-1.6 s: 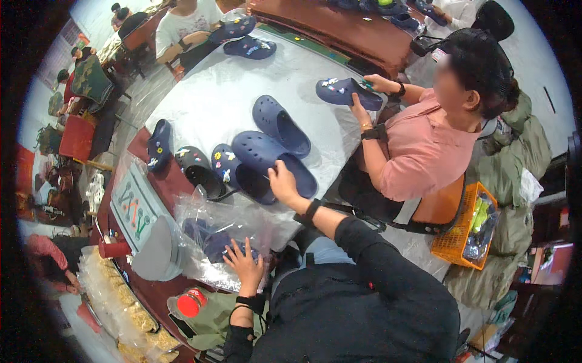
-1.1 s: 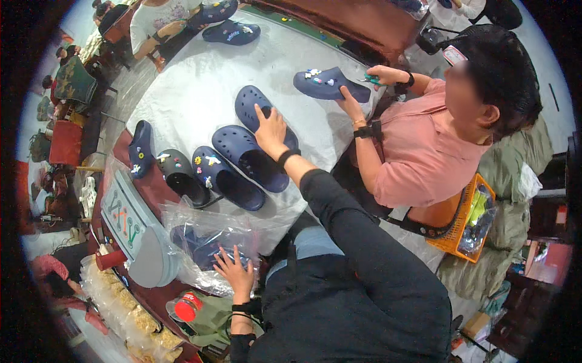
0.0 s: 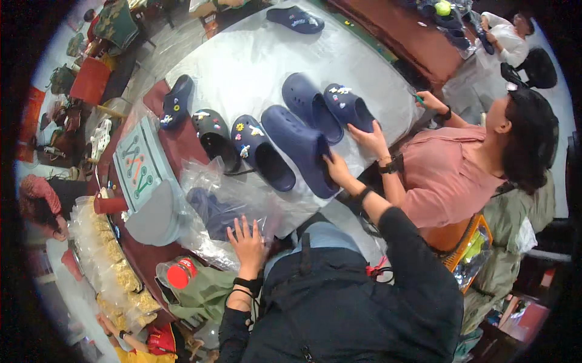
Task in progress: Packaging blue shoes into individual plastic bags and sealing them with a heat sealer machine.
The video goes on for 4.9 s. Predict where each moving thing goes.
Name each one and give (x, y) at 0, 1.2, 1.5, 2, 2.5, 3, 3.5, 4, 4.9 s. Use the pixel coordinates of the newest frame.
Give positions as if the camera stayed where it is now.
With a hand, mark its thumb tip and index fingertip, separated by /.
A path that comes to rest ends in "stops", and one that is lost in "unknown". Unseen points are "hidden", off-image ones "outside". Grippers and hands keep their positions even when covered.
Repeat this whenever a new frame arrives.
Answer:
plain navy clog: (300, 150) (298, 241) (274, 237) (252, 232) (231, 223) (230, 220) (224, 213) (219, 192) (231, 315)
navy clog: (214, 213) (214, 213) (214, 213) (214, 213) (209, 212) (212, 213) (218, 223) (232, 218) (222, 316)
clear plastic bag: (226, 205) (224, 216) (218, 217) (210, 215) (216, 211) (219, 216) (218, 216) (225, 201) (226, 317)
left hand: (259, 239)/(253, 220) (267, 235)/(260, 218) (257, 232)/(252, 216) (253, 231)/(254, 220) (248, 241)/(254, 232) (243, 229)/(242, 220) (253, 262)/(243, 250) (228, 293)/(221, 288) (244, 338)/(244, 333)
right hand: (324, 155)/(324, 153) (302, 240)/(299, 237) (278, 230)/(279, 225) (266, 227)/(271, 224) (257, 225)/(260, 220) (263, 246)/(262, 212) (272, 208)/(266, 193) (274, 206)/(265, 189) (222, 315)/(213, 314)

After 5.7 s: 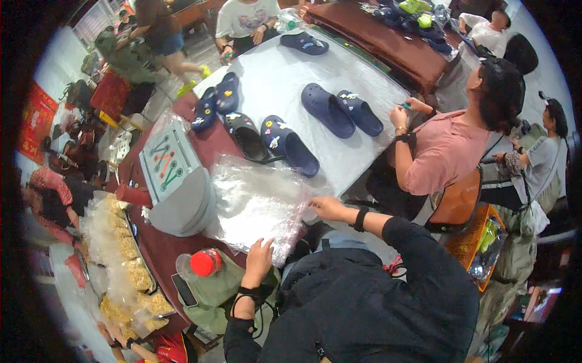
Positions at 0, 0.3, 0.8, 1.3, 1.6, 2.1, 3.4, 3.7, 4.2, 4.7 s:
navy clog with flower charms: (289, 145) (288, 144) (284, 148) (306, 158) (322, 171) (332, 229) (286, 226) (270, 222) (272, 180) (256, 186)
clear plastic bag: (259, 204) (252, 209) (251, 212) (254, 206) (256, 203) (261, 204) (260, 198) (266, 198) (279, 179) (262, 176)
left hand: (271, 250)/(271, 241) (279, 247)/(276, 235) (281, 250)/(277, 234) (283, 246)/(278, 230) (290, 241)/(272, 229) (273, 234)/(268, 228) (272, 228)/(270, 213) (302, 230)/(305, 213) (320, 229)/(323, 208) (236, 200)/(258, 188)
right hand: (311, 209)/(308, 206) (309, 173)/(314, 163) (308, 168)/(309, 162) (330, 171)/(326, 167) (357, 186)/(348, 181) (374, 218)/(359, 216) (324, 228)/(316, 217) (317, 231)/(311, 213) (306, 219)/(308, 198) (276, 215)/(285, 199)

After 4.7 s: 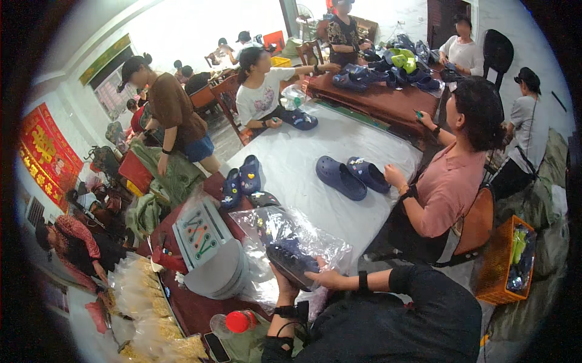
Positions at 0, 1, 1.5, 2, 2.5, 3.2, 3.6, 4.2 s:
navy clog with flower charms: (286, 250) (284, 265) (274, 259) (274, 261) (274, 265) (267, 267) (270, 269) (278, 281)
clear plastic bag: (291, 243) (289, 261) (287, 258) (287, 260) (285, 264) (285, 268) (290, 266) (288, 275)
left hand: (269, 263)/(288, 252) (287, 283)/(300, 284) (306, 284)/(278, 269) (290, 289)/(284, 285) (303, 292)/(277, 287) (292, 291)/(270, 288) (297, 295)/(280, 293) (312, 299)/(297, 305)
right hand: (305, 273)/(313, 259) (306, 295)/(298, 278) (303, 297)/(299, 278) (290, 286)/(294, 265) (292, 267)/(292, 263) (322, 268)/(321, 272) (293, 194)/(291, 194) (261, 179)/(265, 168)

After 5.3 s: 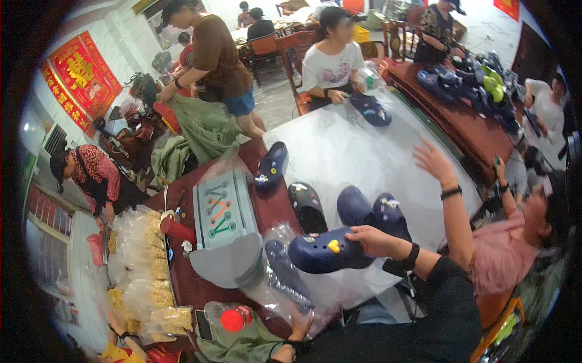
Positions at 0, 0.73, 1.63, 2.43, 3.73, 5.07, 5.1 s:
navy clog with flower charms: (286, 274) (290, 266) (297, 287) (292, 344) (255, 349) hidden hidden
clear plastic bag: (300, 281) (313, 269) (307, 281) (291, 339) (257, 346) hidden hidden
navy clog with yellow heart charm: (331, 251) (345, 329) (311, 307) (288, 345) (246, 361) hidden hidden
green woven sack: (238, 343) (238, 343) (238, 343) (238, 343) (254, 347) (262, 339) (261, 337)
left hand: (317, 303)/(295, 294) (317, 303)/(295, 292) (306, 311)/(300, 299) (244, 359)/(250, 349) (283, 349)/(284, 348) outside/(243, 362) outside/(243, 360)
right hand: (347, 233)/(336, 234) (361, 307)/(352, 312) (322, 284)/(311, 285) (325, 291)/(322, 290) (291, 355)/(275, 330) (310, 342)/(308, 334) (311, 341)/(310, 334)

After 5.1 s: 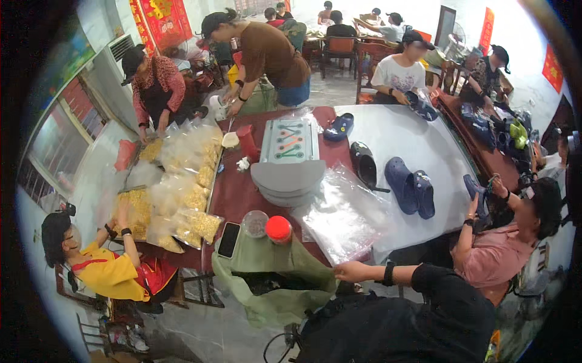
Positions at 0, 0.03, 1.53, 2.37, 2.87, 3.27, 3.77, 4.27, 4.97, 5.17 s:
left hand: (258, 302)/(255, 291) (261, 299)/(258, 287) outside/(329, 362) outside/(346, 356) outside/(347, 356) outside outside/(366, 360) (351, 350)/(357, 341) (306, 353)/(309, 353) (279, 303)/(280, 303)
right hand: (336, 278)/(334, 272) (337, 278)/(335, 272) (342, 249)/(337, 249) (342, 253)/(339, 253) (351, 256)/(346, 255) (366, 267)/(352, 266) (444, 279)/(442, 282) (462, 272)/(458, 277) (433, 305)/(432, 303) (424, 306)/(427, 303)

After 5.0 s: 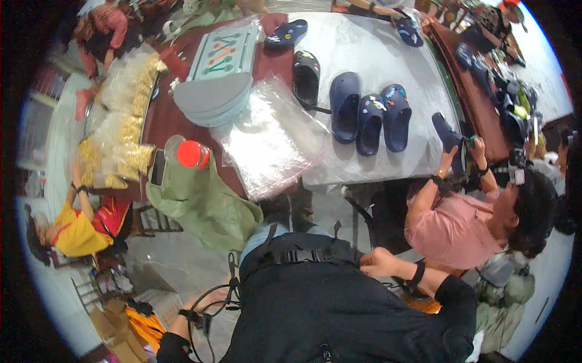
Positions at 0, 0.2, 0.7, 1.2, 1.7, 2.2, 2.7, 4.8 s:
small navy clog with white charms: (369, 124) (369, 124) (369, 124) (369, 124) (369, 124) (369, 124) (369, 124) (354, 129)
navy clog with green and blue charms: (447, 138) (447, 138) (447, 138) (447, 138) (447, 138) (380, 94) (383, 86) (383, 89)
left hand: (224, 290)/(229, 289) (195, 235)/(199, 235) (242, 214)/(250, 216) (305, 127)/(311, 125) (282, 179)/(284, 168) (280, 185)/(280, 167) (271, 178)/(276, 161) (278, 179)/(278, 161)
right hand: (363, 270)/(363, 266) (346, 270)/(353, 267) (305, 242)/(309, 238) (193, 243)/(194, 242) (350, 147)/(353, 143) (376, 114)/(384, 109) (388, 110)/(391, 104) (354, 139)/(364, 134)

